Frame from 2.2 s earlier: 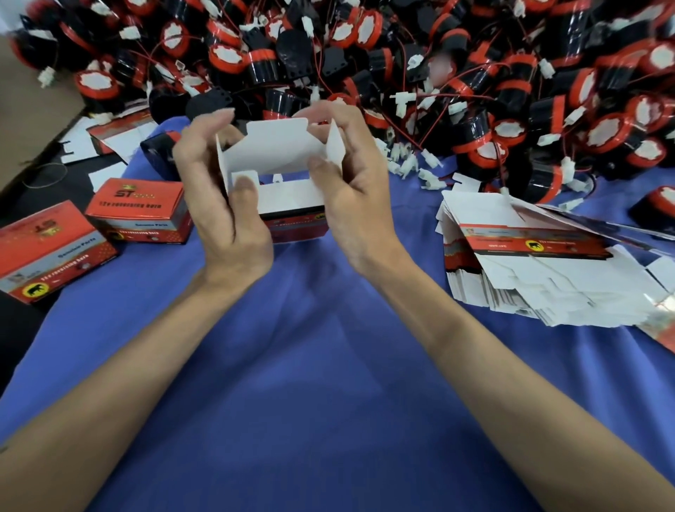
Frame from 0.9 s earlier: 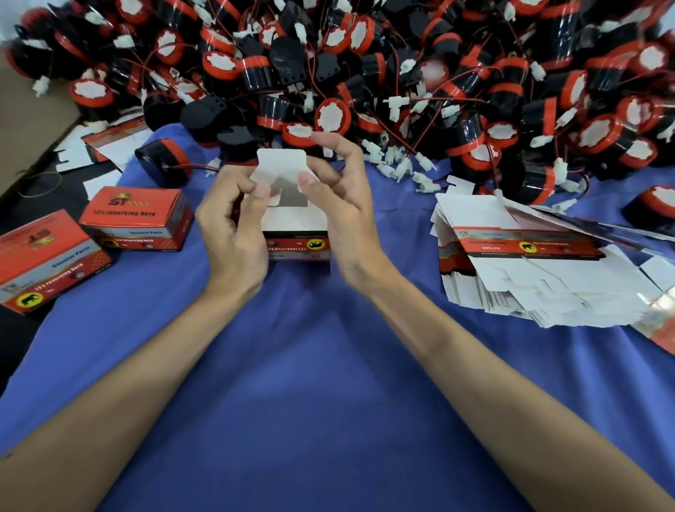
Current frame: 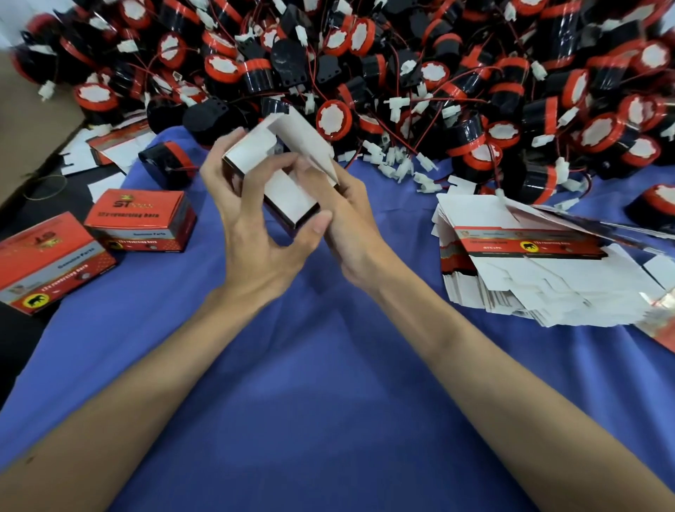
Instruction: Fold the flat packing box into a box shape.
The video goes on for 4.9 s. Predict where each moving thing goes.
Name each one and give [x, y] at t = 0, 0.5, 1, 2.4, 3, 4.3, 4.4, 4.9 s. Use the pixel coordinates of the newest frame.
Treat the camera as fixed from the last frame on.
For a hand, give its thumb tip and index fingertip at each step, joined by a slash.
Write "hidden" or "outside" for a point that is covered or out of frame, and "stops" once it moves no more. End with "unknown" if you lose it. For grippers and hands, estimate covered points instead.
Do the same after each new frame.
red cardboard packing box with white flaps: [280, 174] [288, 178] [283, 200] [283, 203] [293, 195] [297, 186] [298, 189] [301, 207]
left hand: [321, 193]/[292, 159] [317, 199]/[261, 145] [288, 193]/[279, 154] [293, 211]/[268, 168] [294, 211]/[261, 154] [286, 186]/[256, 164] [284, 184]/[256, 166] [265, 208]/[267, 168]
right hand: [294, 164]/[275, 153] [329, 140]/[274, 152] [290, 160]/[264, 153] [281, 186]/[278, 166] [293, 182]/[297, 148] [306, 236]/[269, 196] [303, 236]/[274, 197] [349, 110]/[352, 70]

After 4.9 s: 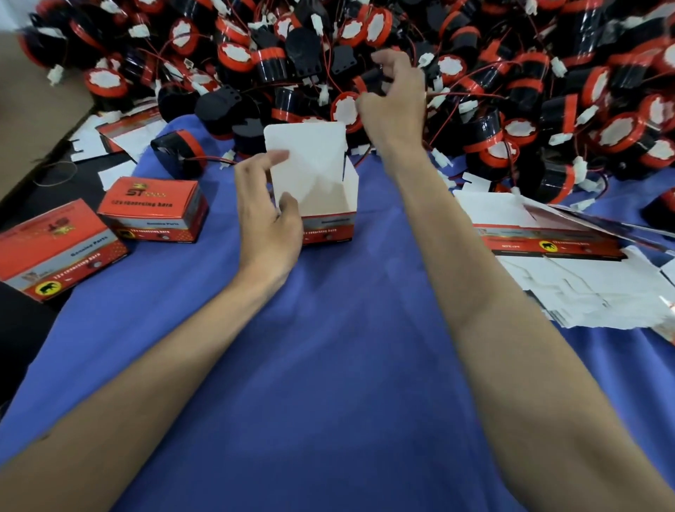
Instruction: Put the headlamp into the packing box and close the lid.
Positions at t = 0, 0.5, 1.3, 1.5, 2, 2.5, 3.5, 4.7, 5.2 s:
red cardboard packing box with white flaps: [315, 201] [316, 201] [330, 221] [332, 223] [325, 213] [326, 218] [329, 231] [339, 225] [334, 213]
black and red headlamp with wire: [346, 111] [381, 80] [302, 170] [300, 174] [297, 180] [302, 173] [316, 180] [327, 203] [324, 203]
left hand: [279, 201]/[283, 159] [290, 200]/[284, 159] [317, 199]/[289, 155] [325, 201]/[289, 155] [326, 192]/[289, 157] [324, 177]/[293, 158] [347, 204]/[309, 152] [354, 233]/[319, 165] [371, 225]/[322, 165]
right hand: [367, 102]/[371, 61] [358, 86]/[380, 66] [273, 179]/[315, 127] [280, 189]/[307, 144] [398, 102]/[411, 132] [352, 92]/[325, 102] [309, 201]/[291, 145] [320, 189]/[344, 182] [326, 190]/[344, 184]

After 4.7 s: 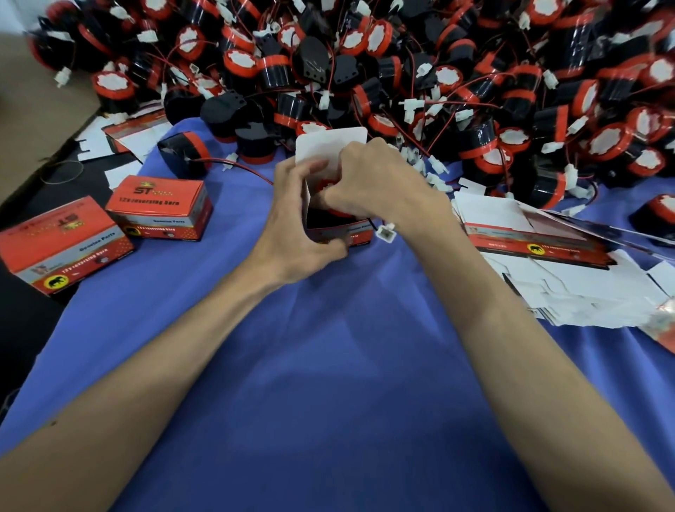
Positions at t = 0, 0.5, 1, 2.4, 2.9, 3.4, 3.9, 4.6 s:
red cardboard packing box with white flaps: [340, 225] [338, 213] [351, 219] [355, 222] [356, 223] [347, 229] [348, 228] [359, 216]
black and red headlamp with wire: [329, 203] [326, 202] [341, 204] [338, 205] [341, 201] [330, 196] [335, 196] [353, 129]
left hand: [354, 233]/[321, 167] [371, 224]/[324, 167] [335, 194]/[319, 169] [333, 208]/[311, 191] [322, 198]/[314, 197] [313, 205]/[312, 204] [325, 199]/[314, 188] [307, 164]/[286, 135]
right hand: [322, 189]/[346, 183] [327, 191]/[345, 185] [322, 176]/[332, 202] [350, 189]/[334, 202] [332, 208]/[329, 199] [332, 205]/[335, 195] [333, 203]/[341, 191] [362, 104]/[340, 89]

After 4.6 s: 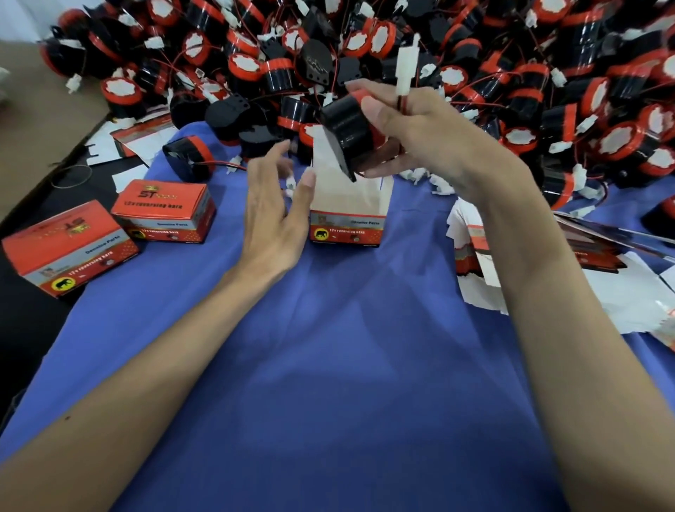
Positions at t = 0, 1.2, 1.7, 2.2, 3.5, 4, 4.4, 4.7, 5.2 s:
black and red headlamp with wire: [353, 132] [370, 197] [320, 169] [353, 162] [339, 201] [335, 198] [348, 199] [346, 206] [332, 206]
left hand: [307, 167]/[287, 138] [369, 170]/[355, 147] unknown
right hand: [361, 107]/[341, 92] [323, 132]/[343, 125] [295, 176]/[300, 183] [341, 189]/[325, 125] [325, 210]/[350, 204] [341, 200]/[319, 171] [346, 192]/[328, 180] [357, 195]/[349, 200] [335, 215]/[318, 204]

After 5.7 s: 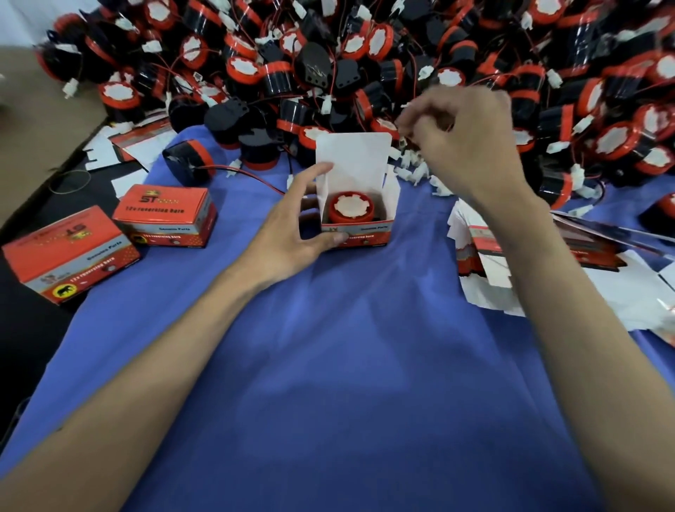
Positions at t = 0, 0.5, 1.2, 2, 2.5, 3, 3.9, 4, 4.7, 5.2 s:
red cardboard packing box with white flaps: [356, 211] [354, 214] [338, 217] [331, 217] [329, 217] [329, 219] [332, 213] [331, 214] [329, 214] [324, 214]
left hand: [346, 234]/[332, 165] [334, 201]/[347, 187] [299, 205]/[310, 202] [309, 176]/[316, 174] [312, 183]/[318, 169] [316, 191]/[315, 168] [327, 201]/[328, 180] [326, 205]/[328, 182] [310, 213]/[310, 192] [320, 221]/[322, 199]
right hand: [426, 116]/[393, 119] [357, 202]/[353, 197] [351, 162]/[366, 166] [340, 175]/[338, 186] [335, 188]/[335, 175] [345, 191]/[339, 184] [342, 206]/[339, 183] [340, 205]/[339, 181] [339, 214]/[336, 194] [357, 221]/[338, 201]

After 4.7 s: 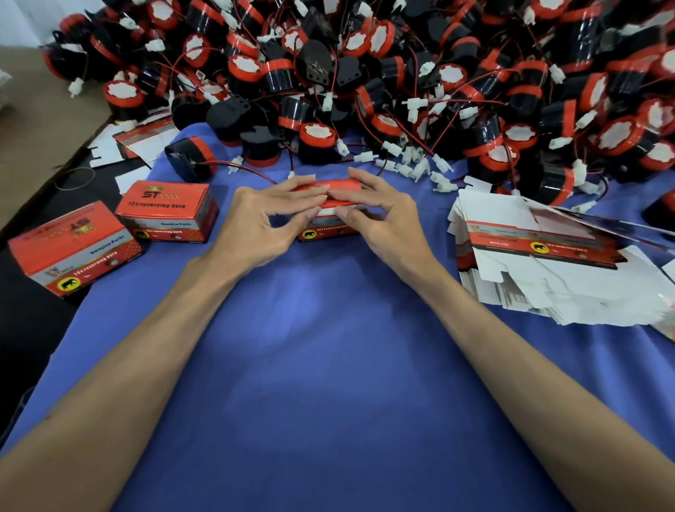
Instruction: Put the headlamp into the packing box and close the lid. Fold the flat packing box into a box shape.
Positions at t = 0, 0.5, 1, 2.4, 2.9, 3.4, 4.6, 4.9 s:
red cardboard packing box with white flaps: [329, 209] [324, 209] [330, 215] [205, 190] stops
red cardboard packing box with white flaps: [535, 241] [535, 241] [535, 241] hidden [340, 194] [321, 178] [323, 186] [334, 192]
left hand: [310, 209]/[311, 187] [320, 216]/[322, 194] [337, 223]/[324, 193] unknown
right hand: [339, 209]/[336, 189] [357, 216]/[338, 196] [340, 201]/[343, 217] unknown

